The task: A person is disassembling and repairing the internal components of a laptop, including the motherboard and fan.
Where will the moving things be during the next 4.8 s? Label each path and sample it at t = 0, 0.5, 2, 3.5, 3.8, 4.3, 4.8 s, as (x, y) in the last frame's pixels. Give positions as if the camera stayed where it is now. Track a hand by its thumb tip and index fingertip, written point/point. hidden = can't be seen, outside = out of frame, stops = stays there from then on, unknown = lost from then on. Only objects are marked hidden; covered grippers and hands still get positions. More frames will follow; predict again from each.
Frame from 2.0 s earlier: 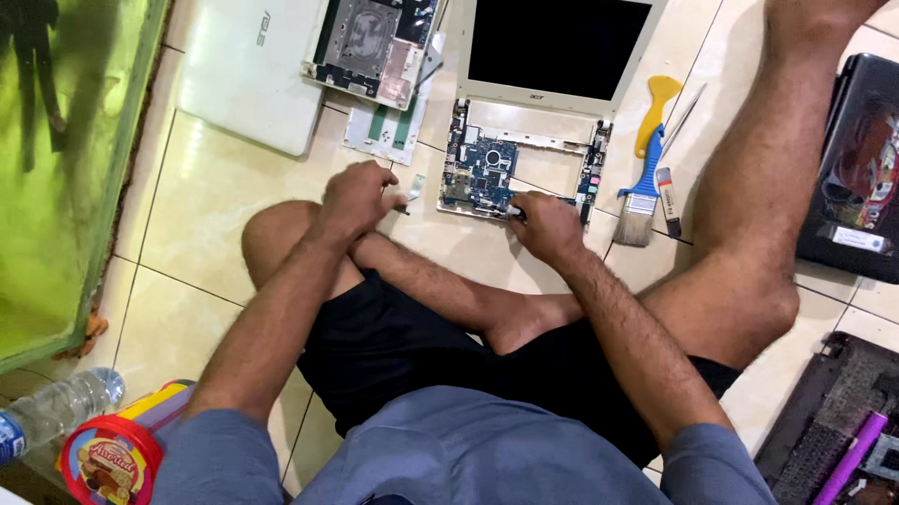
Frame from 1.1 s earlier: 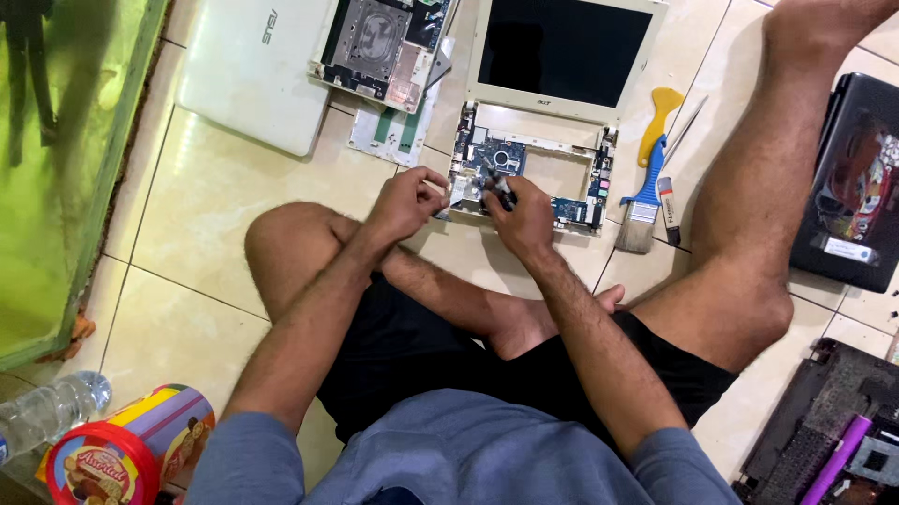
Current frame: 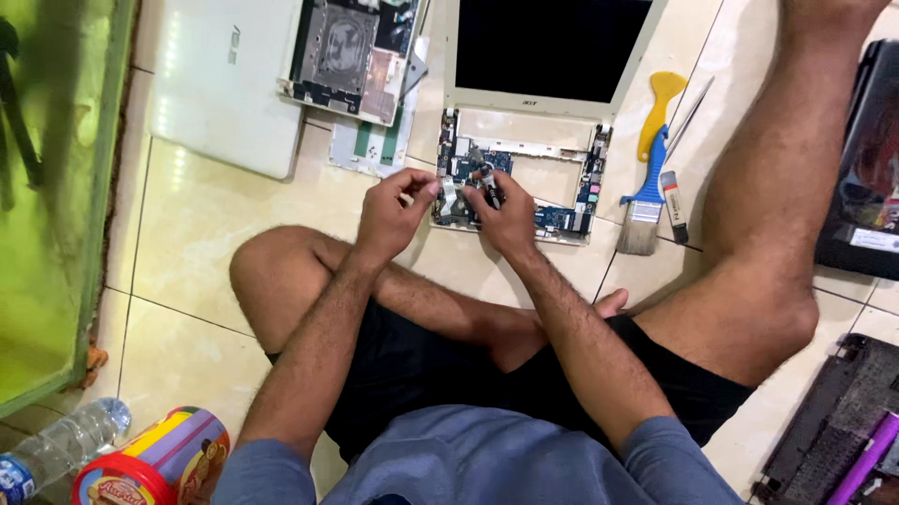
small white ribbon cable: (448, 196) hidden (471, 297) (447, 192) (446, 184) (447, 191) (445, 199)
black and silver screwdriver: (487, 184) (498, 245) (548, 296) (460, 179) (459, 180) (463, 185) hidden
left hand: (440, 184)/(438, 180) (497, 253)/(501, 225) (546, 386)/(551, 342) (448, 213)/(443, 207) (442, 193)/(441, 190) (445, 189)/(448, 185) (441, 195)/(437, 187)
right hand: (466, 190)/(473, 175) (486, 213)/(493, 180) (543, 200)/(560, 170) (479, 200)/(469, 177) (471, 204)/(464, 181) (469, 203)/(465, 182) (471, 210)/(457, 183)

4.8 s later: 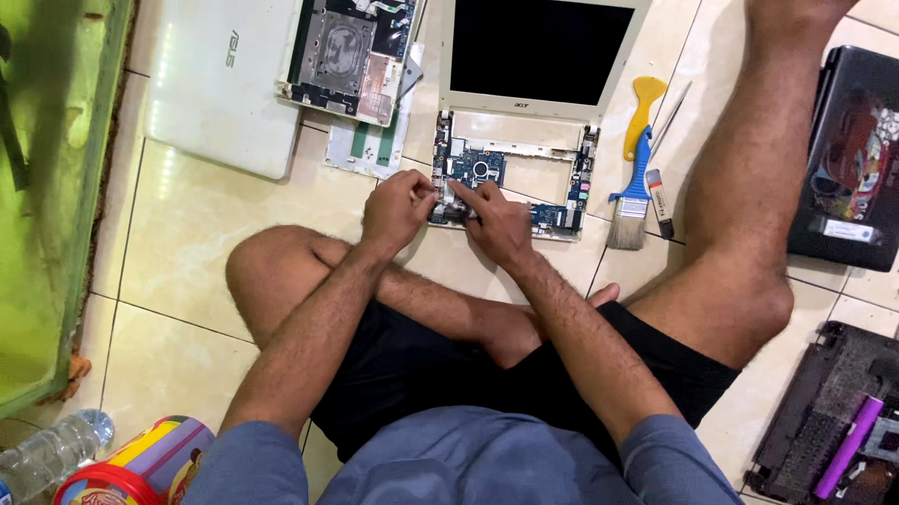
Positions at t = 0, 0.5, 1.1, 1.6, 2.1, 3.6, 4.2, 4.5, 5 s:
black and silver screwdriver: hidden hidden hidden hidden hidden (469, 188) (458, 185) stops
left hand: (436, 197)/(433, 190) (433, 232)/(431, 213) (429, 226)/(428, 212) (428, 223)/(430, 212) (430, 220)/(431, 210) (431, 229)/(433, 211) (444, 195)/(444, 188) stops

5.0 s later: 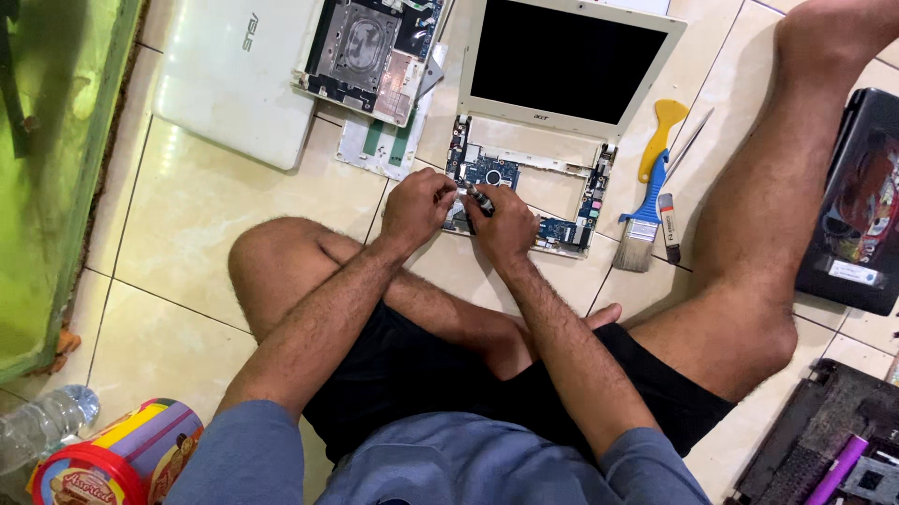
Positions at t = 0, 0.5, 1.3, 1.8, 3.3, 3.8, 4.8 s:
black and silver screwdriver: (480, 201) (481, 193) (462, 189) (462, 192) (465, 195) (472, 180) (450, 205)
left hand: (453, 195)/(454, 190) (456, 195)/(452, 186) (451, 195)/(455, 183) (453, 198)/(457, 186) (439, 182)/(448, 171) (437, 233)/(437, 222) (441, 220)/(438, 210)
right hand: (468, 201)/(474, 189) (466, 197)/(478, 185) (472, 199)/(471, 184) (473, 201)/(471, 185) (442, 220)/(470, 187) (450, 214)/(477, 179) (450, 220)/(448, 204)

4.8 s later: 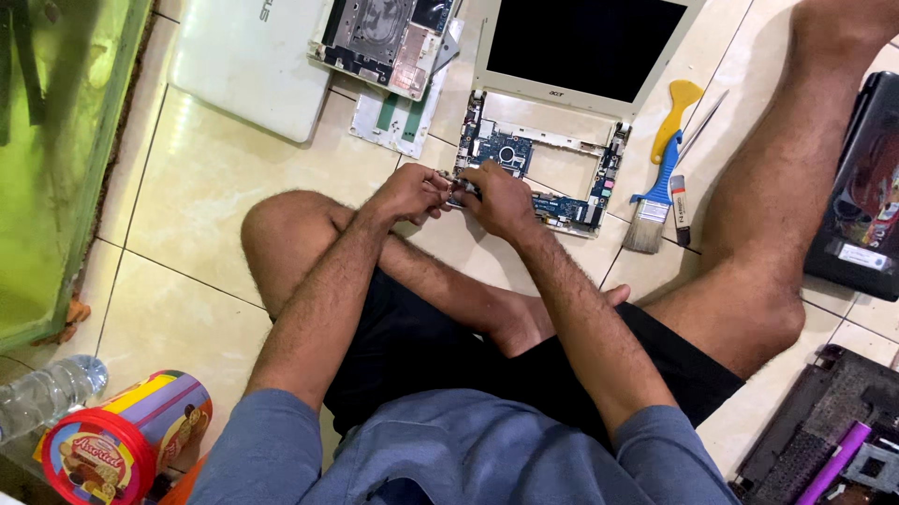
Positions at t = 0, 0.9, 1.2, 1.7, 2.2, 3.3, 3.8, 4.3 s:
black and silver screwdriver: (461, 182) (460, 186) (460, 185) (463, 178) (496, 177) (553, 190) (532, 194) (526, 197)
left hand: (452, 198)/(449, 188) (449, 201)/(449, 193) (449, 202)/(450, 195) (445, 200)/(448, 196) (451, 198)/(448, 195) (406, 142)/(404, 139) (433, 153)/(432, 162) (472, 180)/(472, 175)
right hand: (461, 198)/(459, 182) (452, 209)/(459, 190) (455, 204)/(459, 188) (457, 193)/(459, 186) (487, 196)/(490, 166) (543, 205)/(550, 171) (526, 200)/(535, 180) (520, 199)/(527, 184)

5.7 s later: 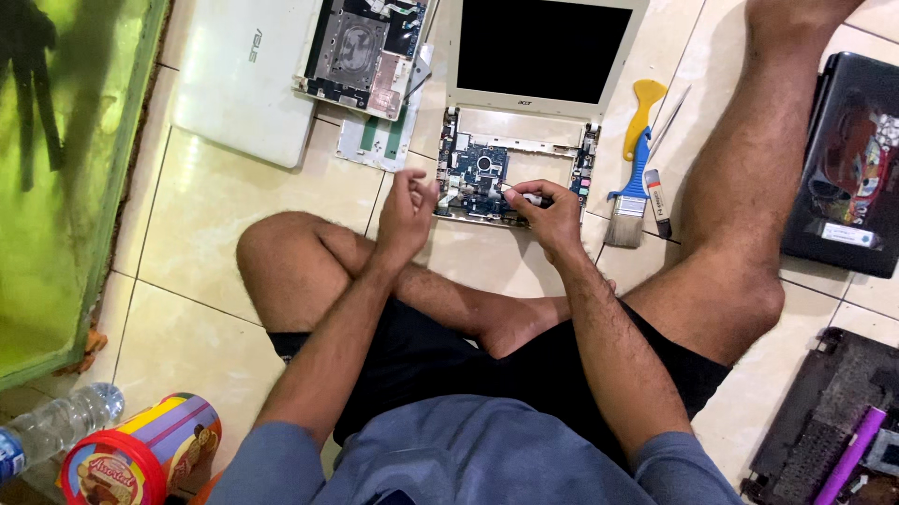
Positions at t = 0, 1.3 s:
black and silver screwdriver: (525, 195) (456, 207)
left hand: (436, 179)/(425, 175) (488, 262)/(462, 218)
right hand: (505, 194)/(515, 186) (452, 206)/(450, 201)

